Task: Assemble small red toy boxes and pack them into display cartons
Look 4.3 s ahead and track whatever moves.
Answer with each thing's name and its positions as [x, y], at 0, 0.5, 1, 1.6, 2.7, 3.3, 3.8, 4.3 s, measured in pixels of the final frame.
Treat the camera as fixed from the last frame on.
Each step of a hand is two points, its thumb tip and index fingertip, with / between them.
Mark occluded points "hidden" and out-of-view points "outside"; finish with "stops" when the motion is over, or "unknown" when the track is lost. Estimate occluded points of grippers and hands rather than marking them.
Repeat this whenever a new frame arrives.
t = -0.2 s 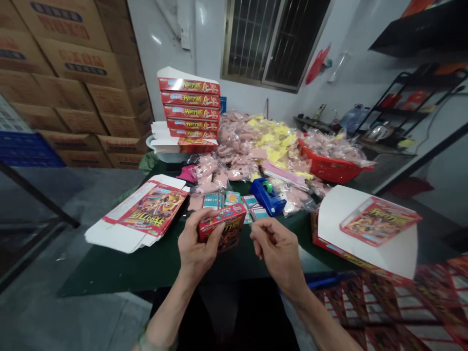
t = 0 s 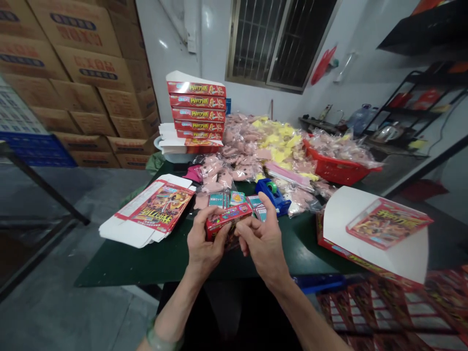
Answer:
small red toy box: [229, 223] [231, 224] [228, 230] [459, 210] [325, 216] stops
flat red toy box blank with white flaps: [156, 208] [156, 208] [156, 208] [156, 208] [156, 208] [156, 208] [159, 203] [245, 239]
left hand: [225, 223]/[215, 208] [228, 227]/[218, 208] [225, 224]/[215, 196] [322, 245]/[328, 226] [306, 246]/[304, 250] [51, 269]/[58, 251] [157, 224]/[120, 199] [235, 230]/[239, 221]
right hand: [240, 222]/[254, 198] [233, 217]/[248, 199] [239, 237]/[250, 218] [444, 218]/[456, 209] [330, 197]/[330, 190] [169, 199]/[172, 191] [169, 194]/[179, 192] [249, 222]/[267, 222]

